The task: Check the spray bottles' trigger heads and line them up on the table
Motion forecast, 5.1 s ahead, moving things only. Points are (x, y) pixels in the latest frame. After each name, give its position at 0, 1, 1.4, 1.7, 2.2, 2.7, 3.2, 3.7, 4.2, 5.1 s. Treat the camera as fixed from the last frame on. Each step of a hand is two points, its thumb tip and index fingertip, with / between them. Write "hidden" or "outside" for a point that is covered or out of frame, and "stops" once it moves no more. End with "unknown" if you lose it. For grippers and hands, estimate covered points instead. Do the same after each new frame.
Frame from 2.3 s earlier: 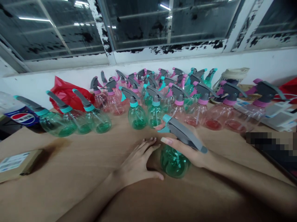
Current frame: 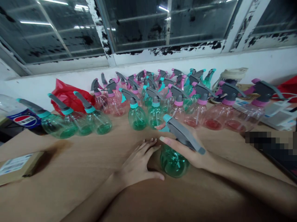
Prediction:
green spray bottle with grey and teal trigger: (175, 150) (176, 151) (175, 151) (160, 152) (126, 162) (114, 145) (116, 123) (116, 120) (116, 116) (116, 116)
green spray bottle with grey and teal trigger: (136, 112) (136, 112) (136, 112) (136, 112) (136, 112) (136, 112) (136, 112) (136, 112) (136, 112) (161, 135)
left hand: (164, 182)/(162, 144) (164, 181)/(162, 143) (165, 183)/(162, 143) (166, 183)/(157, 140) (134, 179)/(127, 148) (110, 168)/(99, 145) (99, 160)/(96, 147) (104, 154)/(101, 144) (129, 131)/(127, 123) unknown
right hand: (162, 140)/(159, 131) (164, 142)/(161, 132) (164, 143)/(160, 131) (148, 146)/(145, 131) (108, 168)/(116, 140) (104, 147)/(118, 136) (107, 123)/(121, 116) (108, 119)/(120, 110) (118, 143)/(124, 134) (160, 143)/(158, 127)

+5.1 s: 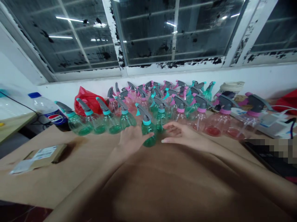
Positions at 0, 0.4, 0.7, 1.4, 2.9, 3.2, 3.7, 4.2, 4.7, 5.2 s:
green spray bottle with grey and teal trigger: (164, 135) (180, 150) (188, 157) (179, 145) stops
right hand: (164, 141)/(163, 129) (166, 140)/(166, 130) (176, 141)/(174, 135) (170, 135)/(168, 131) (171, 134)/(168, 134) (171, 134)/(170, 136) (170, 136)/(165, 126) (171, 134)/(167, 132) (171, 135)/(168, 130) (171, 134)/(170, 135)

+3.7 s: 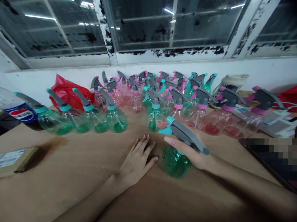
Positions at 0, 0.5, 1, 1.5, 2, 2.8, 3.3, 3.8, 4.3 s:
right hand: (166, 140)/(160, 128) (167, 138)/(162, 135) (167, 140)/(163, 132) (167, 139)/(165, 139) (167, 137)/(164, 133) (168, 139)/(167, 125) (168, 138)/(164, 130) (167, 138)/(174, 140) (169, 143)/(164, 129)

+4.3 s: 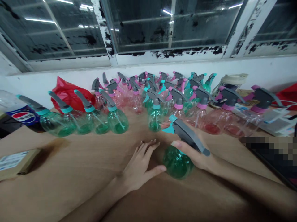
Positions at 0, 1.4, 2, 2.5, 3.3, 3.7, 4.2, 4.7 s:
green spray bottle with grey and teal trigger: (179, 152) (135, 118) (134, 116) (136, 114) stops
green spray bottle with grey and teal trigger: (156, 113) (156, 113) (156, 113) (154, 114) (169, 153) (199, 177) (198, 162) (192, 157)
left hand: (163, 167)/(160, 144) (134, 137)/(124, 126) (133, 137)/(128, 128) (134, 137)/(132, 131) (169, 172)/(160, 142) (199, 205)/(187, 159) (173, 182)/(169, 146) (163, 162)/(163, 143)
right hand: (170, 143)/(165, 129) (130, 116)/(136, 110) (134, 118)/(139, 109) (155, 114)/(164, 105) (164, 166)/(171, 140) (187, 170)/(184, 151) (183, 148)/(180, 140) (180, 144)/(184, 145)

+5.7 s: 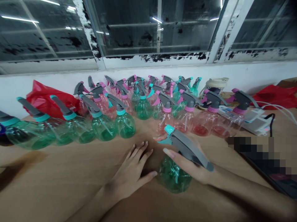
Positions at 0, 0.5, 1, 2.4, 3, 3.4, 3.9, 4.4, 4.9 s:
right hand: (165, 154)/(161, 142) (163, 151)/(167, 154) (165, 153)/(163, 140) (167, 151)/(162, 141) (168, 153)/(162, 138) (167, 150)/(165, 147) (168, 150)/(165, 140) (169, 149)/(173, 150) (168, 149)/(165, 144)

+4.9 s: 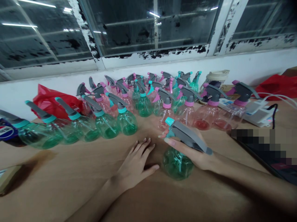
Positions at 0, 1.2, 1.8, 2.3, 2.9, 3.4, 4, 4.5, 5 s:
green spray bottle with grey and teal trigger: (179, 153) (180, 157) (168, 141) (147, 121) (145, 116) stops
pink spray bottle with grey and pink trigger: (166, 112) (166, 112) (166, 112) (166, 112) (166, 112) (166, 112) (166, 116) (181, 155) (218, 172)
left hand: (157, 167)/(155, 145) (158, 166)/(155, 145) (153, 157)/(146, 143) (148, 154)/(142, 144) (148, 154)/(143, 143) (147, 154)/(142, 143) (150, 154)/(146, 144) (178, 179)/(165, 145) (212, 195)/(195, 154)
right hand: (167, 142)/(164, 138) (172, 168)/(170, 135) (168, 155)/(173, 134) (144, 129)/(151, 114) (143, 122)/(150, 111) (169, 115)/(172, 113) (160, 118)/(170, 111) (176, 164)/(188, 145) (206, 160)/(205, 150)

